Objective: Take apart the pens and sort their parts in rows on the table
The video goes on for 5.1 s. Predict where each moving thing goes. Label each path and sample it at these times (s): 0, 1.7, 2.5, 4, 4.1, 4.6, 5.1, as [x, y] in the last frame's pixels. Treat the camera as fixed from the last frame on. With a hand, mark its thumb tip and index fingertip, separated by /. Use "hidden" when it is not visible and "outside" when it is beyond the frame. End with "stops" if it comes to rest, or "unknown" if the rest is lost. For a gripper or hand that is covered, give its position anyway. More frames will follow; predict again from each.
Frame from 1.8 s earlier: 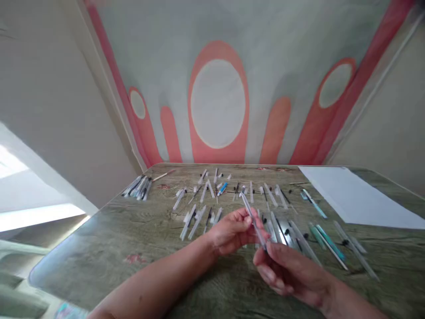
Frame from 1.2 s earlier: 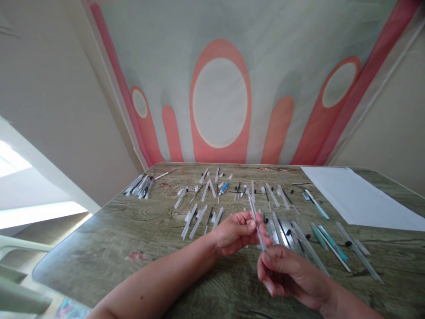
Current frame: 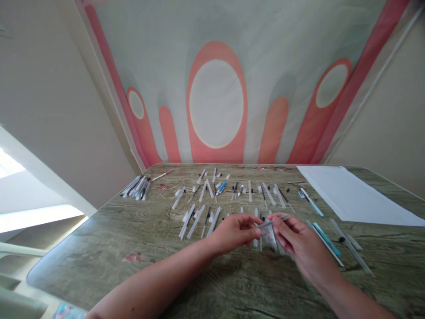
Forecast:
translucent pen barrel: [273, 222] [289, 230] [287, 233] [285, 227] [283, 228] [281, 229] [286, 229]
left hand: [262, 232]/[263, 229] [258, 224]/[255, 234] [256, 222]/[249, 231] [257, 227]/[253, 234] [258, 234]/[255, 234] [256, 232]/[254, 235] [256, 220]/[251, 236]
right hand: [275, 220]/[269, 219] [283, 222]/[286, 241] [280, 225]/[283, 244] unknown

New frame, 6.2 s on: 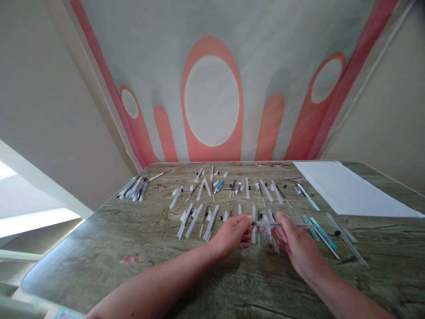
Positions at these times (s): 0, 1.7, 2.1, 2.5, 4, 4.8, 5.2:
left hand: [254, 217]/[249, 231] [254, 225]/[253, 224] [253, 221]/[250, 234] [254, 226]/[255, 228] [254, 217]/[250, 223] [234, 170]/[233, 168] [234, 171]/[233, 169]

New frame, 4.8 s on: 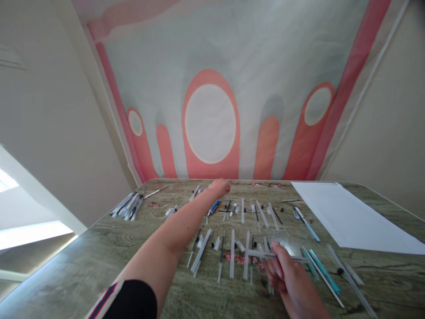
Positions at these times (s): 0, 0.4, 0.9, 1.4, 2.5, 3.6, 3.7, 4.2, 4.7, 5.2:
thin pen ink refill: hidden hidden [254, 245] [250, 248] [192, 216] [230, 193] stops
left hand: [230, 191]/[229, 188] [230, 192]/[230, 189] [253, 250]/[252, 251] [248, 252]/[245, 257] [200, 217]/[199, 221] [219, 201]/[217, 200] [220, 200]/[218, 199] [224, 201]/[221, 199] [224, 192]/[222, 189] [258, 233]/[260, 226]
right hand: [273, 244]/[280, 277] [271, 243]/[279, 275] [280, 241]/[286, 271] [276, 243]/[284, 271] [280, 244]/[285, 273] [274, 248]/[280, 276] stops

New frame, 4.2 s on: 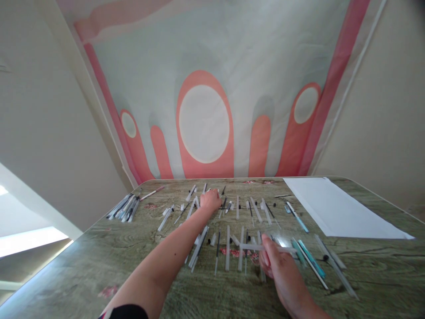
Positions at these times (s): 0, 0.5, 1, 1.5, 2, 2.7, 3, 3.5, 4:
translucent pen barrel: [268, 248] [268, 248] [266, 249] [256, 244] [236, 215] [220, 191] stops
left hand: [220, 199]/[217, 197] [219, 190]/[217, 187] [251, 227]/[252, 220] [249, 253]/[248, 253] [221, 189]/[218, 186] [217, 215]/[221, 214] [220, 213]/[219, 213] [222, 206]/[221, 204] [225, 204]/[225, 201]
right hand: [264, 239]/[270, 265] [265, 238]/[270, 265] [263, 236]/[269, 264] [257, 243]/[262, 270] [251, 246]/[256, 274] stops

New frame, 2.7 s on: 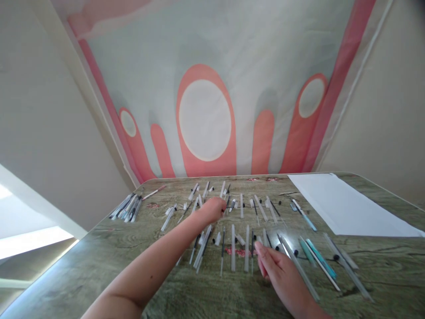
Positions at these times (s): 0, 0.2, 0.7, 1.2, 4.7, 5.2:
left hand: [220, 215]/[224, 213] [223, 212]/[222, 212] [225, 205]/[223, 202] [228, 202]/[228, 199] [108, 216]/[103, 217] [141, 209]/[137, 208]

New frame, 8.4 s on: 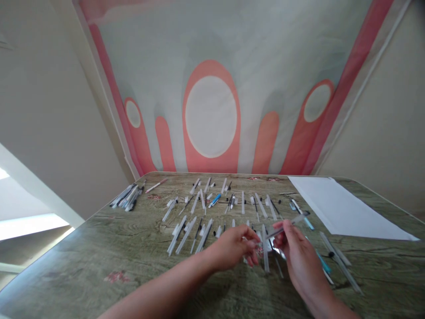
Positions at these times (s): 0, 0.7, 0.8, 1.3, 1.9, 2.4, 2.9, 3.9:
translucent gel pen: [284, 228] [270, 234] [270, 234] [266, 240] [247, 237] [246, 253] [248, 254] [247, 258]
translucent pen cap: [256, 245] [244, 207] [243, 204] [239, 189] stops
left hand: [255, 243]/[257, 242] [247, 184]/[245, 182] [248, 183]/[246, 181] [263, 243]/[268, 229] [238, 215]/[240, 216] [241, 221]/[240, 219] [238, 217]/[238, 219] [217, 199]/[217, 202]
right hand: [286, 225]/[276, 228] [272, 226]/[263, 237] [271, 226]/[263, 237] [271, 229]/[265, 238] [256, 245]/[249, 249] [250, 253]/[241, 256] [251, 253]/[241, 256] [248, 256]/[242, 265]

